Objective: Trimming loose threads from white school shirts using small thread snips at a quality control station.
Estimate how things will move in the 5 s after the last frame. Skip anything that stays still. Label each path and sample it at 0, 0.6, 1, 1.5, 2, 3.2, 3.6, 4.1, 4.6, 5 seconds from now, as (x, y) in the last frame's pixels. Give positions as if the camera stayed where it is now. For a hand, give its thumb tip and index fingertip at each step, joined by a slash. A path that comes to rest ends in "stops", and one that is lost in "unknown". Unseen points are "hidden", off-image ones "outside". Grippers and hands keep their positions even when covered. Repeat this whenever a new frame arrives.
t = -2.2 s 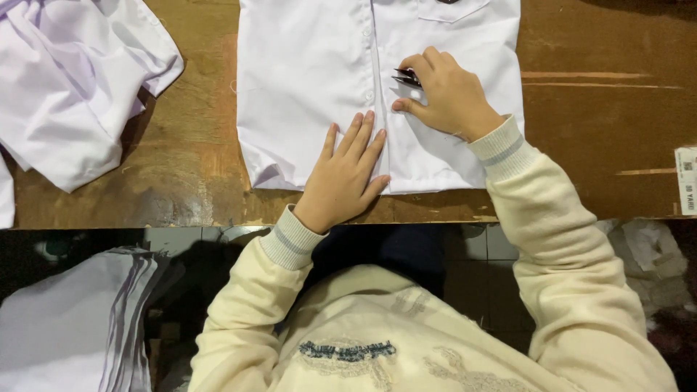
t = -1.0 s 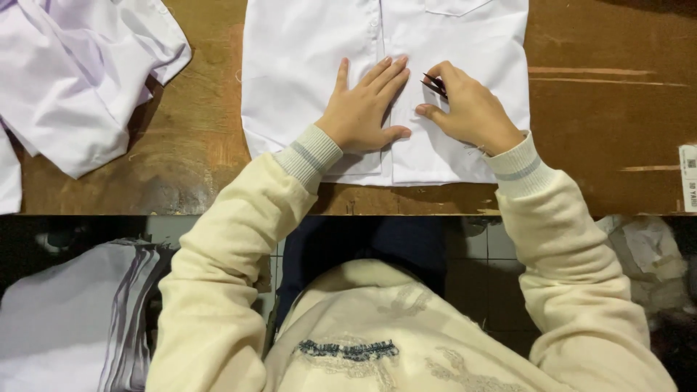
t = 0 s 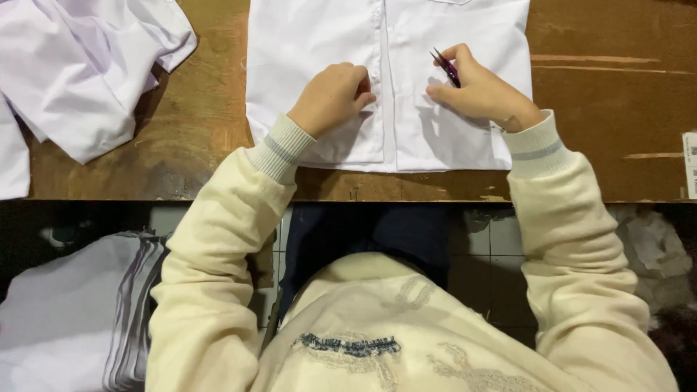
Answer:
black and purple thread snips: (448, 69) (419, 49) (415, 60) (416, 63) (404, 77) (398, 80) (412, 60) stops
left hand: (374, 93)/(364, 95) (383, 92)/(365, 96) (389, 98)/(365, 100) (380, 86)/(370, 91) (367, 60)/(365, 71) (371, 62)/(368, 70) (369, 87)/(366, 93) (193, 244)/(198, 247) (334, 171)/(329, 165) (380, 107)/(360, 103)
right hand: (429, 87)/(439, 70) (405, 62)/(405, 31) (403, 70)/(400, 38) (408, 78)/(404, 34) (397, 86)/(390, 71) (389, 81)/(386, 73) (400, 65)/(399, 49) (407, 60)/(409, 43) (409, 59)/(411, 42) (404, 63)/(405, 45)

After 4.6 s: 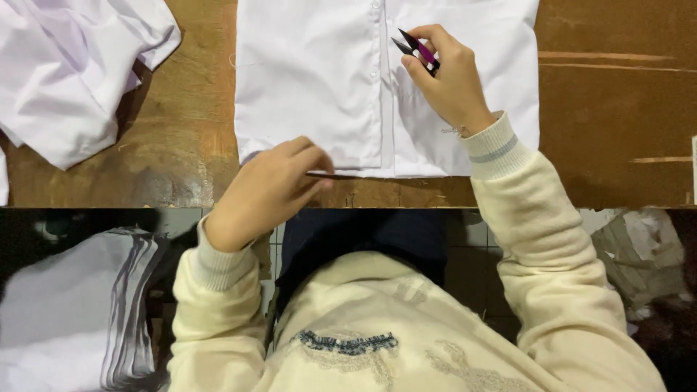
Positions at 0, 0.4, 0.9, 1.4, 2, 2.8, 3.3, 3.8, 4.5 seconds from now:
black and purple thread snips: (419, 52) (415, 55) (411, 60) (409, 65) stops
left hand: (327, 179)/(322, 173) (377, 106)/(355, 102) (373, 99)/(360, 101) (376, 102)/(362, 100) (375, 111)/(363, 106) (373, 115)/(362, 111) (373, 115)/(368, 106) (373, 110)/(366, 104) (375, 119)/(365, 108)
right hand: (407, 57)/(409, 38) (402, 61)/(403, 41) (397, 65)/(398, 44) (396, 71)/(395, 51) stops

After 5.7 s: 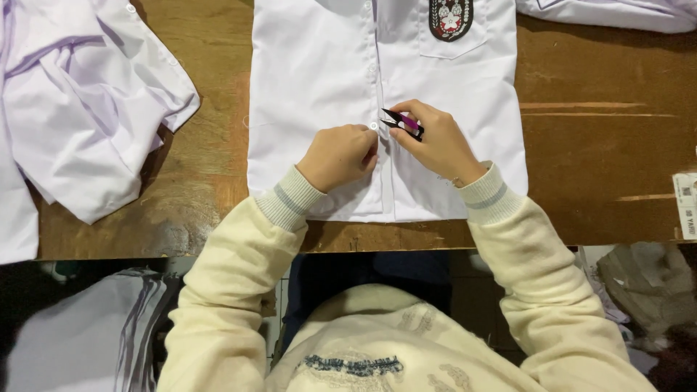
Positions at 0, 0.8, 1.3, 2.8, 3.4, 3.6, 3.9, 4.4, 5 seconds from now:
black and purple thread snips: (404, 123) (405, 123) (404, 122) (400, 145) (397, 146) (397, 147) (398, 147) (405, 138) (422, 120)
left hand: (371, 158)/(366, 155) (369, 162)/(370, 158) (375, 161)/(370, 157) (370, 133)/(369, 129) (369, 134)/(371, 126) (370, 134)/(370, 127) (369, 135)/(370, 129) (363, 132)/(364, 126) (240, 258)/(244, 261)
right hand: (394, 131)/(393, 110) (394, 129)/(392, 108) (393, 129)/(392, 108) (395, 153)/(385, 140) (388, 156)/(382, 144) (388, 155)/(382, 146) (389, 154)/(384, 145) (396, 146)/(388, 133) (410, 126)/(409, 116)

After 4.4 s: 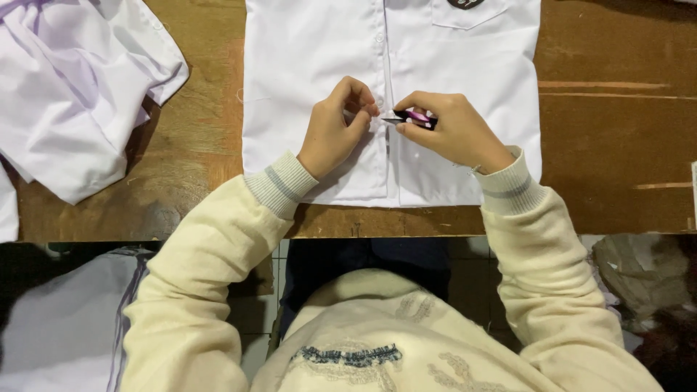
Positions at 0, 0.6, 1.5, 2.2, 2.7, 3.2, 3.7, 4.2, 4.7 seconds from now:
black and purple thread snips: (414, 119) (434, 99) (451, 76) (417, 163) (438, 186) (441, 230) (441, 43) (421, 47) (411, 91)
white school shirt with pocket badge: (390, 84) (390, 84) (390, 84) (391, 68) (391, 75) (389, 107) stops
left hand: (368, 111)/(370, 104) (236, 242)/(240, 246) (334, 193)/(341, 150) (384, 198)/(388, 175) (386, 202)/(394, 187) (380, 266)/(387, 246) (388, 103)/(384, 82) (384, 78)/(380, 78) (382, 68)/(374, 70)
right hand: (403, 127)/(395, 112) (420, 105)/(419, 94) (438, 77)/(441, 70) (403, 187)/(413, 163) (426, 196)/(424, 177) (427, 254)/(426, 226) (444, 41)/(426, 60) (426, 54)/(414, 49) (397, 95)/(405, 84)

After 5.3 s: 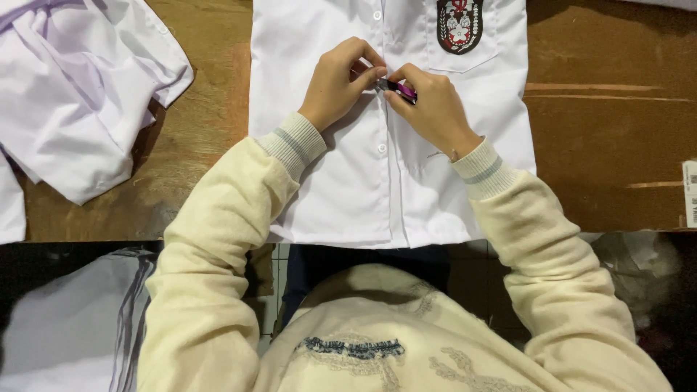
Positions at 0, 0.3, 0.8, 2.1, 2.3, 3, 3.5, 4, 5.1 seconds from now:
black and purple thread snips: (401, 90) (401, 89) (403, 90) (402, 91) (402, 91) (413, 79) (423, 73) (426, 70) (397, 111)
left hand: (383, 70)/(375, 71) (384, 71)/(376, 72) (384, 71)/(375, 73) (382, 67)/(374, 70) (381, 68)/(374, 71) (380, 64)/(371, 63) (175, 259)/(177, 264) (153, 261)/(154, 272) (362, 32)/(368, 18)
right hand: (388, 94)/(394, 85) (389, 93)/(394, 86) (390, 92)/(393, 86) (392, 95)/(397, 90) (392, 94)/(396, 91) (400, 82)/(408, 77) (412, 74)/(419, 69) (415, 71)/(423, 63) (376, 125)/(399, 112)

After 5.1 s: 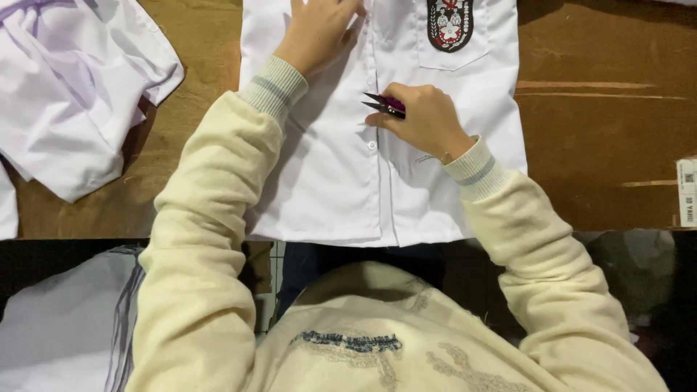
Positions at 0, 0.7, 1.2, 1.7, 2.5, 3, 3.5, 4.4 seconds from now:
black and purple thread snips: (387, 106) (379, 113) (378, 114) (395, 78) (375, 23) stops
right hand: (366, 120)/(389, 107) (375, 123)/(387, 122) (376, 123)/(388, 123) (382, 90)/(388, 71) (368, 31)/(379, 21) stops

